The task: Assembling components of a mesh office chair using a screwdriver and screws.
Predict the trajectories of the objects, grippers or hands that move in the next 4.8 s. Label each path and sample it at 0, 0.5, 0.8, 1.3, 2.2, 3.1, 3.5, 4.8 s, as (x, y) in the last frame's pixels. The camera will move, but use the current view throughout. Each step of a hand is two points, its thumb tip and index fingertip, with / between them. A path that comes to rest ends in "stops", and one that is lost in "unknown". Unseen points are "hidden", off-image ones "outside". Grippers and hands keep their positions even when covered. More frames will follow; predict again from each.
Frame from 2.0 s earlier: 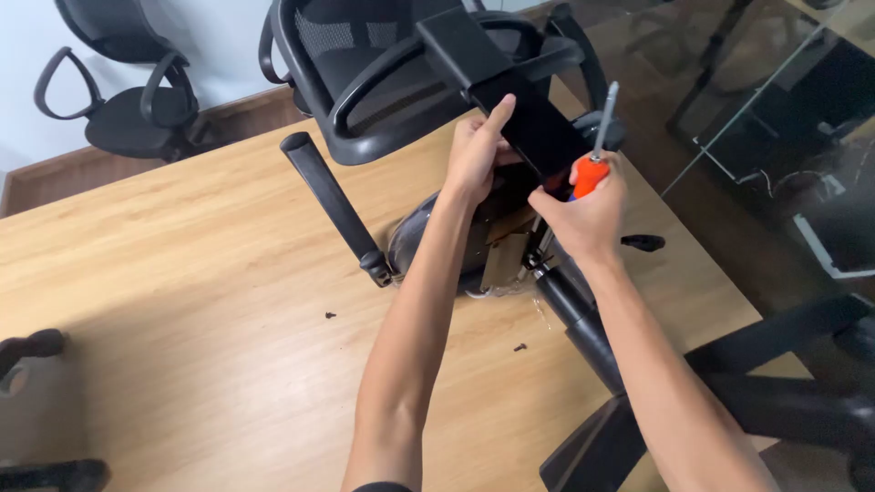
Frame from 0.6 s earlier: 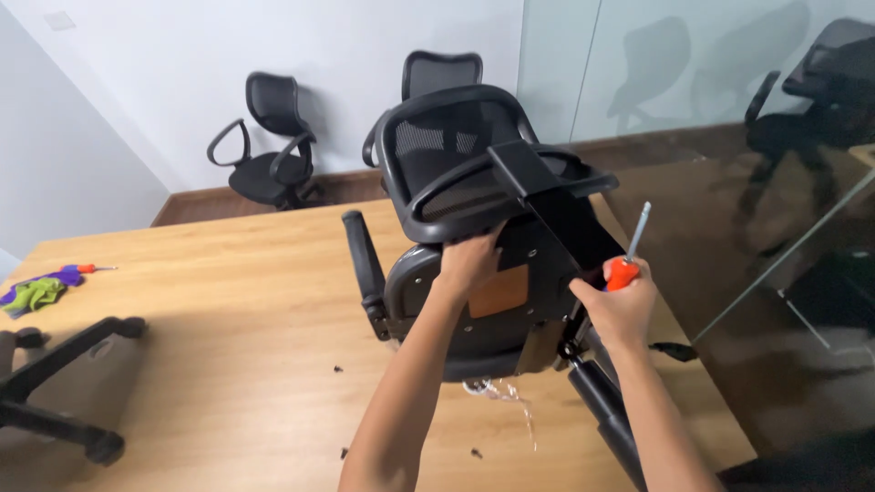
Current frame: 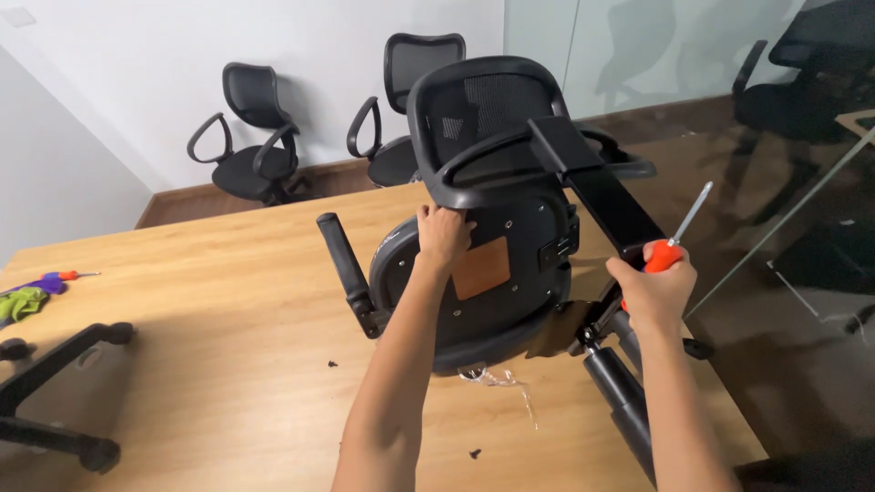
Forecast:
orange and blue screwdriver: (663, 256) (669, 264) (676, 273) (693, 277) (711, 297) (697, 297) (697, 296) (676, 304)
black chair seat with armrests: (474, 277) (473, 272) (476, 262) (476, 262) (485, 261) (412, 276) (407, 279) (386, 287)
mesh backrest and wheeled base assembly: (632, 232) (628, 235) (633, 237) (648, 239) (669, 256) (657, 258) (659, 265) (636, 278)
left hand: (472, 226)/(465, 205) (470, 217)/(479, 209) (476, 205)/(488, 205) (495, 173)/(514, 179) (460, 225)/(448, 182) (367, 248)/(368, 210) (362, 251)/(363, 213) (332, 259)/(343, 226)
right hand: (612, 257)/(645, 250) (618, 267)/(650, 262) (622, 275)/(655, 271) (635, 277)/(674, 272) (647, 297)/(690, 295) (641, 297)/(684, 291) (647, 294)/(687, 288) (634, 310)/(672, 302)

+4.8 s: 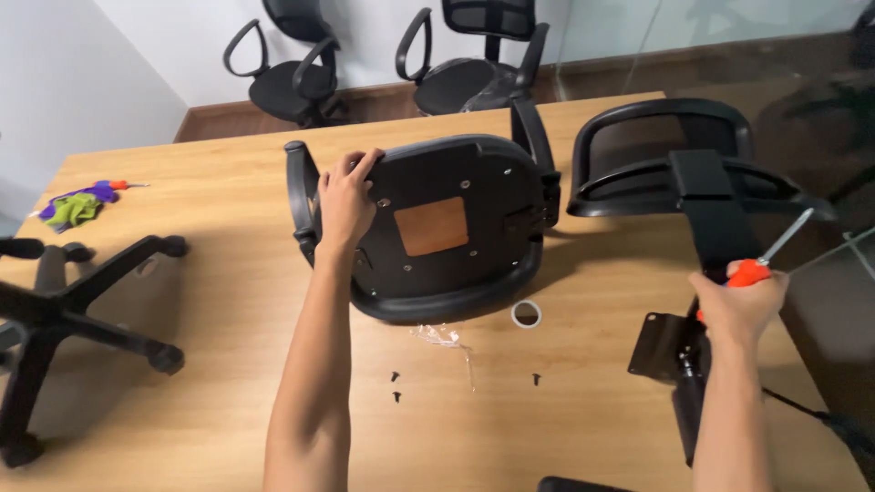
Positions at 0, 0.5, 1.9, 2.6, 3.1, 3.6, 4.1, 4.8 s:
orange and blue screwdriver: (749, 273) (740, 270) (749, 251) (708, 236) (556, 313) (563, 385) (533, 418) (456, 413)
black chair seat with armrests: (431, 228) (434, 228) (453, 251) stops
mesh backrest and wheeled base assembly: (725, 243) (720, 242) (738, 235) (635, 399) stops
small black screw: (396, 396) (396, 396) (396, 396) (396, 396) (396, 396) (396, 396) (396, 396) (409, 433)
left hand: (367, 190)/(381, 154) (371, 188)/(381, 152) (481, 250)/(494, 233) (481, 281)/(493, 271) (482, 325)/(493, 316) (510, 392)/(520, 381) (494, 435)/(502, 420) (443, 427)/(447, 418)
right hand: (696, 275)/(745, 270) (689, 275)/(733, 270) (704, 256)/(730, 264) (685, 235)/(712, 235) (542, 324)/(555, 320) (558, 393)/(559, 379) (535, 427)/(536, 415) (448, 426)/(451, 411)

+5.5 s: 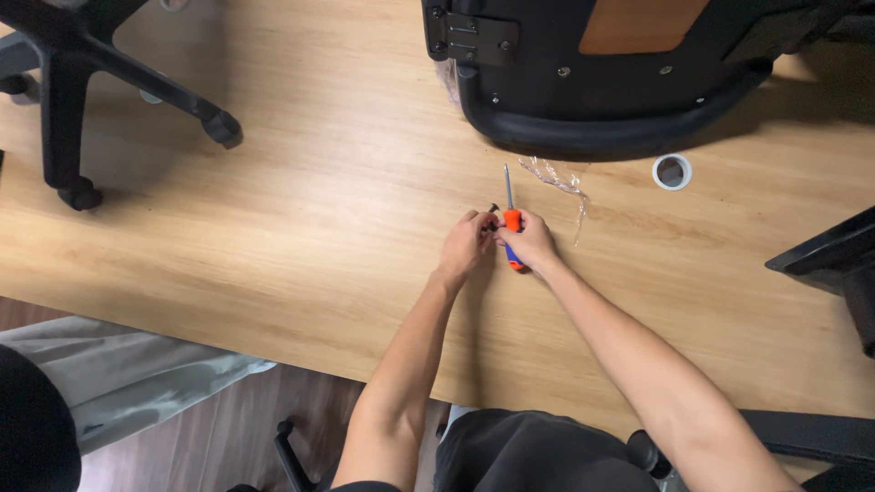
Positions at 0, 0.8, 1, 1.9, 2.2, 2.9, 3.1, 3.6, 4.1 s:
orange and blue screwdriver: (511, 220) (554, 196) (594, 184) (608, 166) (611, 164) (609, 177) (609, 185) (613, 194) (616, 192)
black chair seat with armrests: (622, 38) (622, 38) (622, 38) outside outside (631, 1) (631, 9) (628, 19) (621, 23)
left hand: (491, 235)/(495, 220) (482, 192)/(482, 178) (477, 165)/(476, 156) (492, 132)/(484, 133) (492, 131)/(487, 135) (491, 138)/(486, 143) (492, 140)/(490, 147) (492, 147)/(484, 148) (486, 146)/(479, 154)
right hand: (499, 229)/(501, 222) (541, 199)/(543, 202) (575, 174)/(574, 178) (590, 134)/(594, 150) (590, 134)/(598, 152) (588, 148)/(592, 166) (588, 153)/(593, 170) (589, 163)/(592, 180) (588, 162)/(593, 176)

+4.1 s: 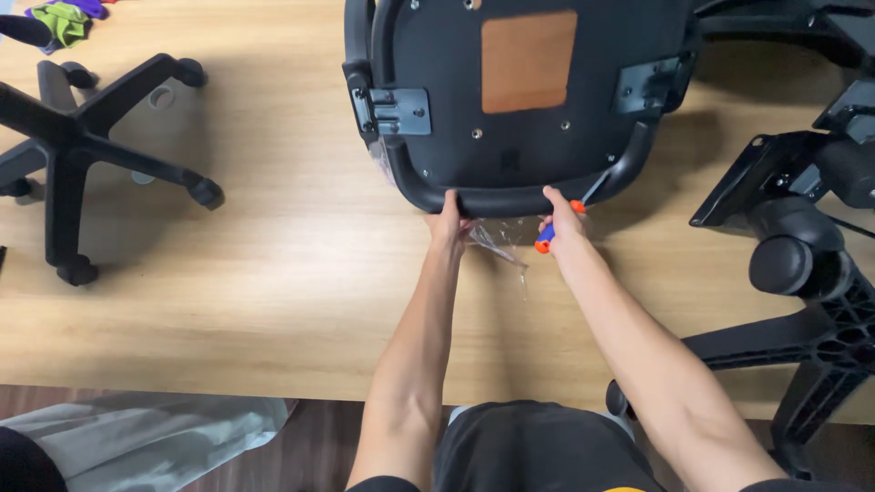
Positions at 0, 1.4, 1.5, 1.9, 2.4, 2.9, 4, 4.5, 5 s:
orange and blue screwdriver: (576, 209) (589, 215) (590, 219) (601, 213) (586, 233) (586, 234) (546, 227) (505, 217) (502, 185)
black chair seat with armrests: (526, 68) (524, 75) (524, 79) (523, 86) (528, 91) (533, 96) (543, 100) (544, 100) (523, 83)
left hand: (454, 189)/(449, 198) (460, 205)/(461, 207) (461, 210)/(462, 213) (466, 210)/(458, 211) (475, 218)/(464, 217) (442, 211)/(435, 206) (453, 216)/(432, 205) (470, 236)/(445, 217) (478, 223)/(456, 207)
right hand: (545, 187)/(553, 199) (567, 196)/(569, 206) (569, 199)/(572, 210) (578, 196)/(582, 208) (563, 209)/(566, 223) (558, 210)/(562, 221) (529, 230)/(543, 224) (504, 222)/(514, 207) (497, 197)/(505, 178)

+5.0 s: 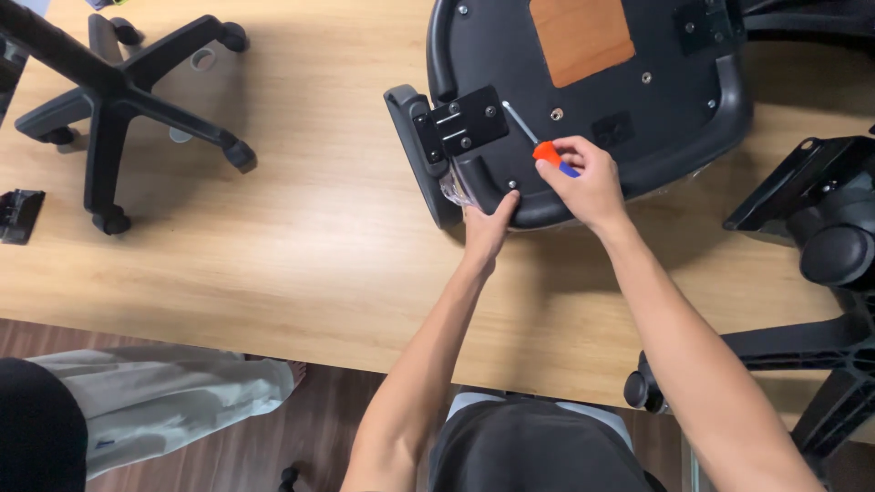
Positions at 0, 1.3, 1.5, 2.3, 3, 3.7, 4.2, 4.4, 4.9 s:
orange and blue screwdriver: (547, 153) (556, 179) (560, 182) (571, 143) (595, 113) (632, 87) (636, 42) (629, 27) (609, 0)
black chair seat with armrests: (581, 48) (605, 52) (608, 56) (606, 50) (575, 23) outside outside outside outside
left hand: (515, 193)/(492, 177) (493, 103)/(432, 44) (500, 96)/(440, 51) (473, 78)/(439, 54) (477, 87)/(432, 50) (569, 176)/(584, 125) (558, 105)/(572, 55) (560, 98)/(571, 39) (550, 63)/(560, 3)
right hand: (541, 164)/(550, 146) (552, 191)/(554, 173) (556, 195)/(558, 175) (594, 152)/(600, 137) (590, 135)/(612, 115) (622, 105)/(643, 87) (617, 57)/(639, 45) (609, 42)/(632, 26) (590, 22)/outside

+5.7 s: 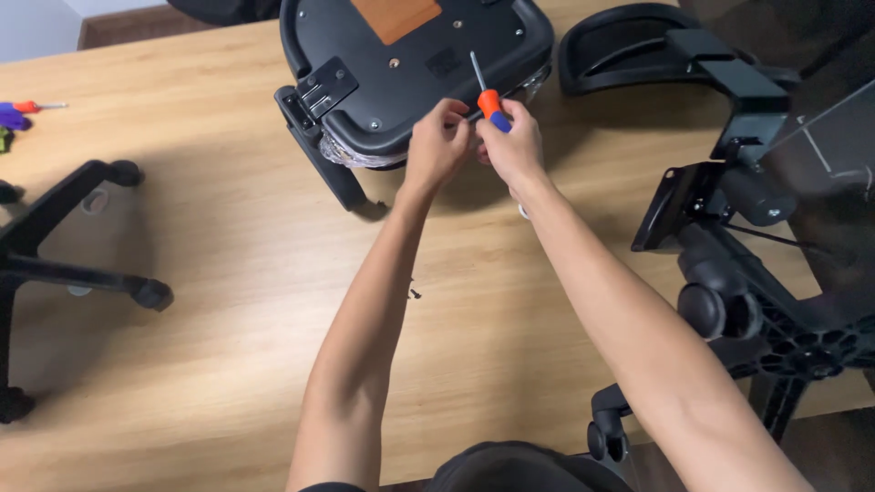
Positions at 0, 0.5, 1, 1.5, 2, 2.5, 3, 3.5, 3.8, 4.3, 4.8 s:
orange and blue screwdriver: (489, 102) (563, 61) (759, 102) outside outside (834, 226) (810, 198) (803, 183) (800, 179) (797, 178) (806, 179)
mesh backrest and wheeled base assembly: (755, 116) (755, 116) (755, 116) (755, 116) (784, 173) (813, 179) (794, 164) (783, 152) (781, 149) (784, 148) (793, 154)
left hand: (467, 122)/(463, 109) (548, 54)/(575, 55) (715, 122)/(729, 108) (742, 147)/(728, 138) (750, 189)/(744, 183) (762, 193)/(758, 186) (757, 186)/(753, 177) (748, 175)/(742, 164) (747, 171)/(738, 163) (751, 171)/(741, 163) (690, 200)/(689, 189)
right hand: (480, 123)/(490, 101) (545, 89)/(565, 54) (735, 129)/(731, 122) outside outside (803, 223)/(805, 227) (780, 194)/(780, 201) (775, 180)/(773, 184) (772, 176)/(770, 179) (772, 174)/(768, 181) (781, 176)/(786, 180)

